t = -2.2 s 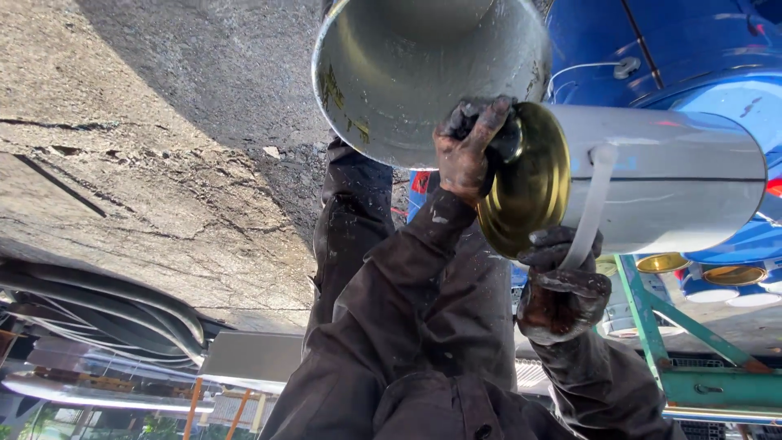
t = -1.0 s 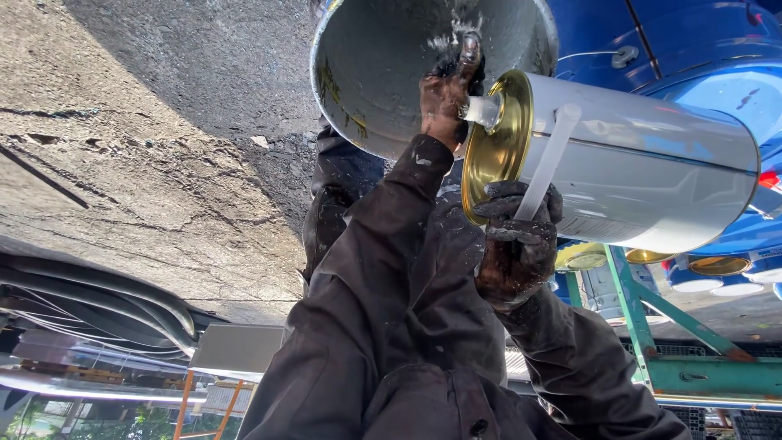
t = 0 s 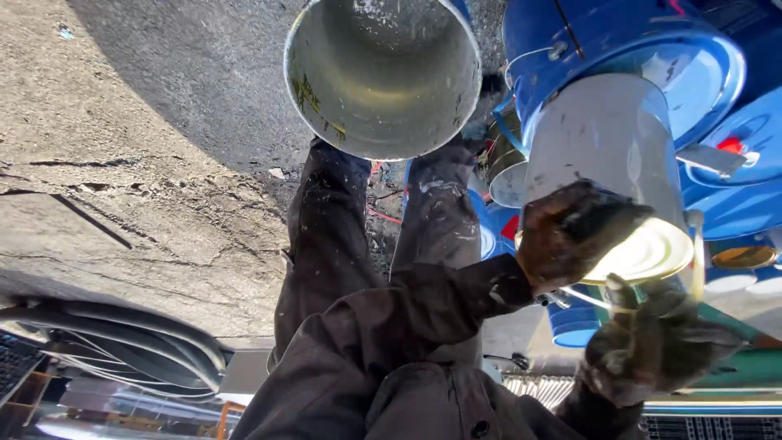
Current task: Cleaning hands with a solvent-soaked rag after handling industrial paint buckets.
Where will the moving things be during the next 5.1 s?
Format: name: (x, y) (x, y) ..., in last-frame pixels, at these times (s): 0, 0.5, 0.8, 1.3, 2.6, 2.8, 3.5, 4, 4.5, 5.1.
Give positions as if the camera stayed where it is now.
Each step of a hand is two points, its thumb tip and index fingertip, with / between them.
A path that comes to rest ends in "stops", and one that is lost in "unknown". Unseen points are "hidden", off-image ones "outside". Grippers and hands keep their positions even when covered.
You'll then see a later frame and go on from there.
white solvent can with gold lid: (605, 171) (664, 183) (664, 183) hidden hidden hidden hidden hidden hidden hidden
black rag: (599, 222) (562, 194) (450, 181) (460, 111) (473, 125) (470, 137) (465, 159) (463, 141) (490, 124) (493, 170)
left hand: (617, 218)/(621, 196) (562, 185)/(569, 179) (445, 133)/(476, 115) (443, 81)/(473, 90) (463, 122)/(473, 97) (456, 115)/(466, 91) (438, 80)/(468, 107) (435, 104)/(448, 106) (457, 102)/(465, 90) (432, 111)/(459, 93)
right hand: (648, 291)/(673, 295) (706, 335)/(769, 338) (500, 244)/(519, 222) (476, 117)/(486, 109) (477, 129)/(496, 123) (466, 137)/(490, 118) (478, 137)/(493, 126) (467, 139)/(488, 123) (485, 123)/(503, 123) (489, 165)/(496, 156)

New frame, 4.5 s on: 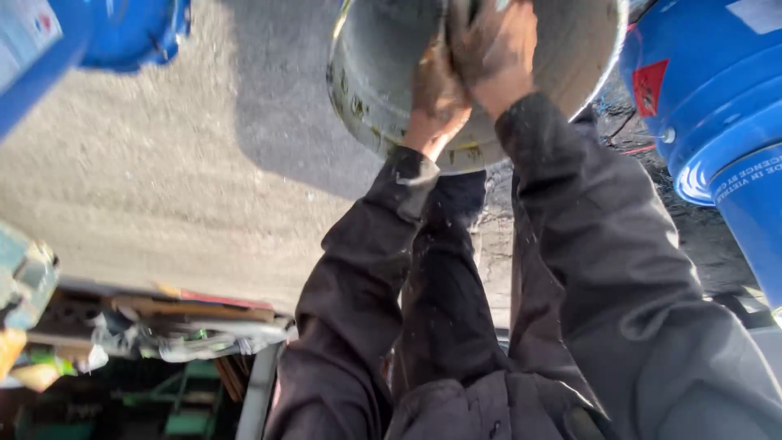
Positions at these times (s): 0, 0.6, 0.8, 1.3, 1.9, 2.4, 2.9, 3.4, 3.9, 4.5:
black rag: (455, 31) (474, 78) (451, 91) (432, 53) (413, 63) (415, 115) (411, 89) (438, 22) (409, 64) (453, 38)
left hand: (439, 37)/(443, 16) (419, 69)/(436, 26) (425, 74)/(443, 29) (423, 51)/(451, 34) (433, 75)/(451, 64) (410, 67)/(437, 59) (403, 95)/(414, 69) (425, 131)/(427, 114) (369, 64)/(410, 46) (426, 70)/(421, 58)
right hand: (448, 35)/(466, 15) (460, 79)/(467, 61) (431, 96)/(452, 55) (419, 57)/(425, 35) (410, 69)/(415, 46) (410, 95)/(408, 54) (410, 93)/(401, 65) (446, 67)/(431, 42) (399, 87)/(402, 54) (414, 61)/(432, 17)

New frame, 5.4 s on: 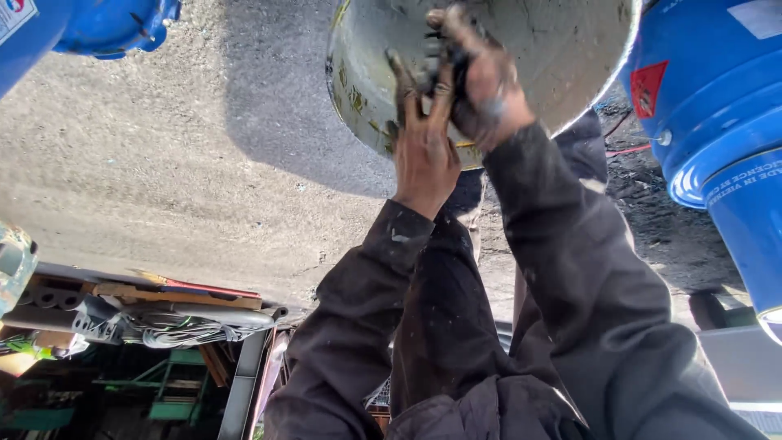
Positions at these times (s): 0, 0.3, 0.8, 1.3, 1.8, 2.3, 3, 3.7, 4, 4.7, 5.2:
black rag: (457, 76) (441, 64) (459, 52) (429, 76) (446, 83) (451, 77) (451, 39) (466, 47) (427, 72) (466, 59) (438, 82)
left hand: (440, 128)/(449, 70) (442, 114)/(447, 72) (431, 120)/(443, 78) (444, 99)/(415, 48) (433, 71)/(417, 31) (447, 86)/(402, 45) (457, 96)/(413, 51) (408, 41)/(400, 2) (394, 87)/(397, 19) (393, 90)/(449, 61) (448, 104)/(421, 42)
right hand: (449, 27)/(437, 18) (463, 30)/(443, 23) (426, 84)/(420, 43) (405, 104)/(415, 48) (441, 83)/(439, 50) (419, 70)/(420, 50) (431, 48)/(434, 29) (467, 42)/(467, 6) (441, 96)/(448, 47) (448, 39)/(449, 33) (498, 69)/(446, 59)

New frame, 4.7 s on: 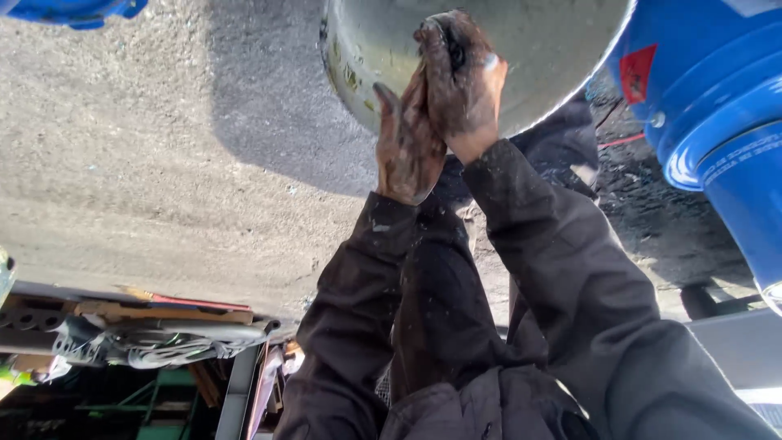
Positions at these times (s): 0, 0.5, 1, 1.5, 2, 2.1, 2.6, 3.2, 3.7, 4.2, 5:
black rag: (453, 51) (425, 75) (408, 61) (415, 87) (406, 44) (420, 57) (469, 99) (454, 94) (462, 112) (450, 110) (441, 138)
left hand: (383, 85)/(437, 54) (435, 96)/(407, 35) (451, 77)/(437, 34) (424, 93)/(410, 35) (436, 44)/(446, 25) (444, 53)/(457, 36) (468, 69)/(463, 35) (469, 111)/(435, 67) (466, 96)/(457, 106) (461, 99)/(452, 113) (460, 127)/(450, 125)
right hand: (435, 32)/(435, 25) (485, 60)/(434, 52) (537, 22)/outside (492, 27)/outside (423, 71)/(442, 20) (417, 83)/(446, 24) (475, 64)/(475, 33) (548, 36)/(470, 18) (526, 52)/(453, 26) (482, 71)/(465, 32) (489, 38)/(444, 19)

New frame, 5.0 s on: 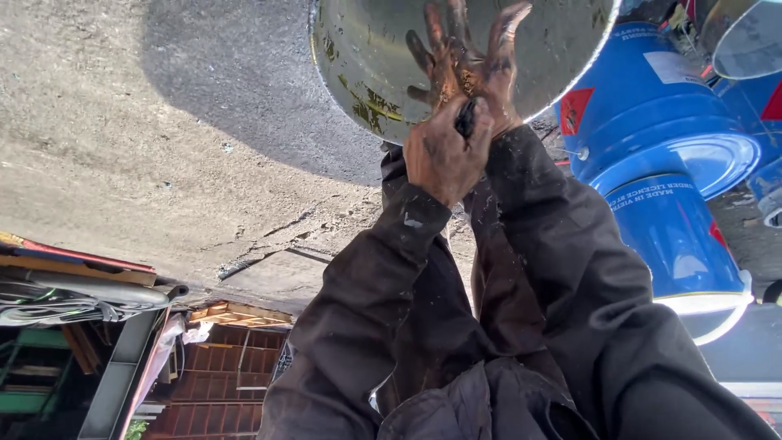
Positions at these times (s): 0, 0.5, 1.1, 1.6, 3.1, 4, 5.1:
black rag: (466, 117) (459, 10) (440, 58) (432, 50) (445, 92) (455, 42) (446, 72)
left hand: (492, 110)/(477, 106) (477, 6)/(462, 8) (462, 34)/(455, 36) (435, 29)/(456, 28) (467, 61)/(457, 54) (481, 33)/(465, 24) (466, 51)/(455, 48)
right hand: (529, 25)/outside (565, 44)/(456, 23) (576, 43)/(495, 9) (543, 35)/outside (444, 74)/(467, 2) (432, 102)/(428, 59) (460, 146)/(443, 106)

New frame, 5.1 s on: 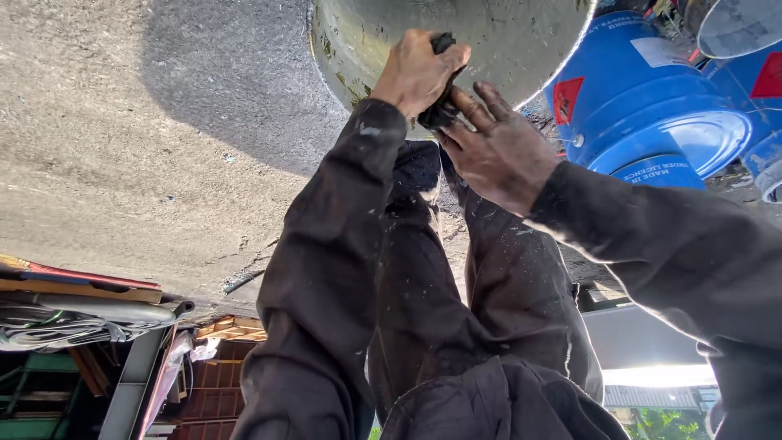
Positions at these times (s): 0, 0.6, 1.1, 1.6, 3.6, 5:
black rag: (440, 86) (456, 43) (440, 64) (446, 42) hidden outside
left hand: (458, 65)/(447, 62) (484, 56)/(447, 24) (427, 43)/(420, 5) (482, 36)/(474, 25) (582, 193)/(597, 191) outside
right hand: (459, 156)/(440, 119) (559, 65)/(489, 13) (578, 81)/(486, 50) (471, 106)/(488, 41) outside unknown

